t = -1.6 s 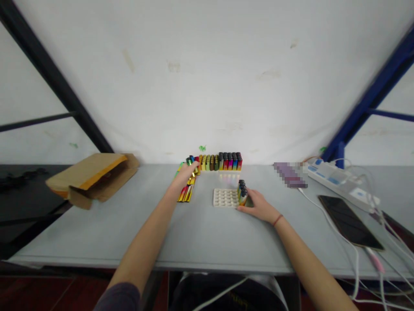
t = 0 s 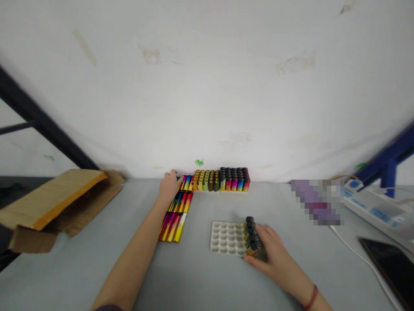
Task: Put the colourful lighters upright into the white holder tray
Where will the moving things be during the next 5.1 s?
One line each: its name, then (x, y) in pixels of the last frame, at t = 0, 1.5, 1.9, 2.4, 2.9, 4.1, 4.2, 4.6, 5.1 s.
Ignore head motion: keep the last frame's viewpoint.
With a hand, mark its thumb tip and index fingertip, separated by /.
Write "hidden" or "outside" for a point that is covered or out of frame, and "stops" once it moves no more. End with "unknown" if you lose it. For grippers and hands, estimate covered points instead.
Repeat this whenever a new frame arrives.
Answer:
bunch of dark rainbow lighters: (252, 237) (252, 237) (252, 228) (251, 228) (247, 222) (186, 193) (185, 193) (182, 195) (181, 200)
left hand: (183, 176)/(176, 173) (191, 189)/(183, 175) (264, 251)/(255, 214) (256, 242)/(250, 218) (252, 229)/(248, 213) (189, 198)/(187, 192) unknown
right hand: (245, 256)/(245, 224) (246, 253)/(245, 223) (247, 250)/(247, 216) (244, 248)/(246, 214) (244, 244)/(246, 216) (244, 243)/(248, 212) stops

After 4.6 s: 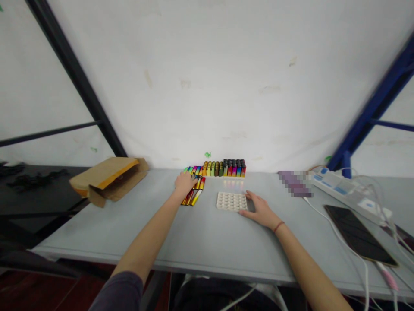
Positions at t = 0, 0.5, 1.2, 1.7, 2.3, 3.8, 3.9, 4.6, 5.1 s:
white holder tray: (232, 202) (232, 202) (232, 202) (232, 202) (244, 198) (235, 173) stops
white holder tray with black-topped lighters: (235, 173) (235, 173) (235, 173) (235, 173) (235, 173) (235, 201) stops
bunch of dark rainbow lighters: (193, 180) (192, 183) (189, 185) (184, 184) stops
bunch of green and gold lighters: (226, 168) (226, 168) (226, 168) (226, 168) (226, 168) (223, 196) (223, 196) (222, 194) (222, 192)
bunch of red and gold lighters: (230, 168) (230, 168) (230, 168) (230, 168) (230, 168) (229, 196) stops
bunch of magenta and gold lighters: (235, 168) (235, 168) (235, 168) (235, 168) (235, 168) (236, 197) stops
bunch of blue and gold lighters: (239, 168) (239, 168) (239, 168) (239, 168) (239, 168) (242, 197) stops
left hand: (196, 179)/(189, 176) (197, 178)/(195, 177) (198, 191)/(199, 181) (191, 194)/(191, 182) (191, 199)/(191, 186) (229, 206)/(227, 183) (226, 208)/(221, 182) (226, 202)/(225, 187) (225, 197)/(225, 186)
right hand: (240, 212)/(243, 192) (240, 211)/(244, 192) (241, 211)/(243, 192) (240, 211)/(243, 193) (252, 207)/(251, 196) (243, 179)/(244, 177) (242, 179)/(243, 177) (253, 195)/(243, 191) (240, 214)/(241, 196)

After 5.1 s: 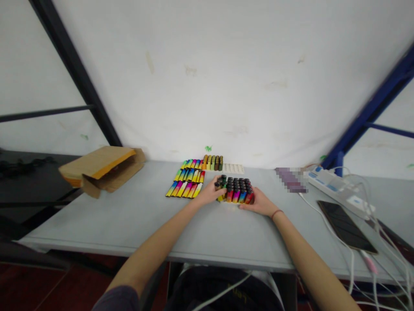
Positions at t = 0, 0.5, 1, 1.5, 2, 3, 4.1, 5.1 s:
bunch of green and gold lighters: (221, 186) (219, 186) (191, 166) (194, 158) (193, 158) (183, 163) stops
left hand: (226, 191)/(225, 180) (225, 191)/(222, 184) (198, 168)/(196, 169) (197, 163)/(194, 162) (197, 161)/(193, 159) (196, 158)/(192, 157) (237, 201)/(234, 182) (230, 194)/(228, 179)

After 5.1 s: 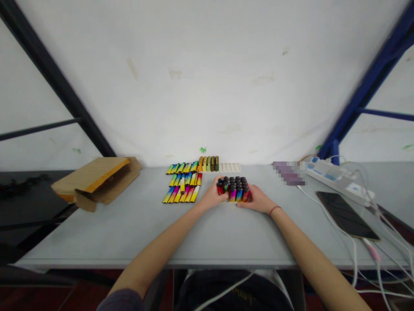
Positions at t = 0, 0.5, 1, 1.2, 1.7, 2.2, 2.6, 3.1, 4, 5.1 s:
bunch of red and gold lighters: (221, 187) (197, 180) (176, 174) (177, 175) (175, 177) (172, 179) stops
bunch of magenta and gold lighters: (233, 189) (233, 189) (233, 189) (233, 189) (233, 189) (233, 189) (233, 189) (232, 188) (227, 186) (198, 176)

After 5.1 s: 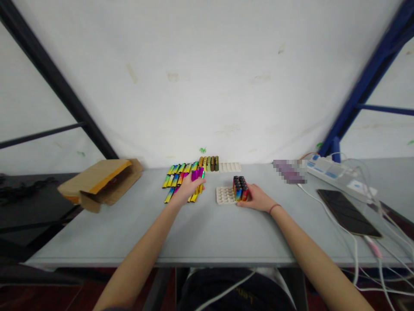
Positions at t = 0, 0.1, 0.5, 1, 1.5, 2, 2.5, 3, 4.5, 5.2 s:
bunch of magenta and gold lighters: (197, 176) (184, 181) (185, 183) (186, 185) (185, 189) (185, 194) (186, 196) (183, 195) (182, 196) (186, 195)
left hand: (206, 179)/(202, 178) (191, 188)/(187, 185) (188, 189)/(186, 186) (191, 188)/(186, 182) (195, 186)/(185, 179) (191, 191)/(194, 183) (193, 192)/(194, 189) (193, 206)/(196, 193) (190, 210)/(191, 189) (205, 204)/(211, 197)

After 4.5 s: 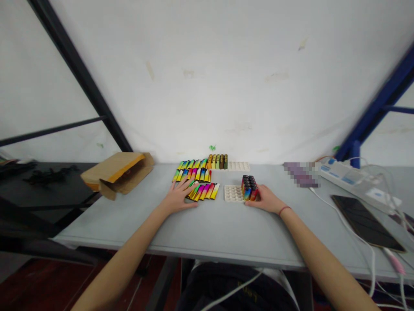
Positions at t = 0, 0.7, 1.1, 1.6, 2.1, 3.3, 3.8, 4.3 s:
bunch of blue and gold lighters: (247, 187) (247, 187) (247, 187) (244, 183) (241, 183) (199, 158) (196, 163) (199, 165)
left hand: (197, 204)/(199, 185) (212, 200)/(218, 194) (208, 198)/(213, 190) (251, 196)/(247, 180) (247, 188)/(243, 183) (203, 161)/(198, 159) (198, 160)/(197, 161) (214, 165)/(213, 157)

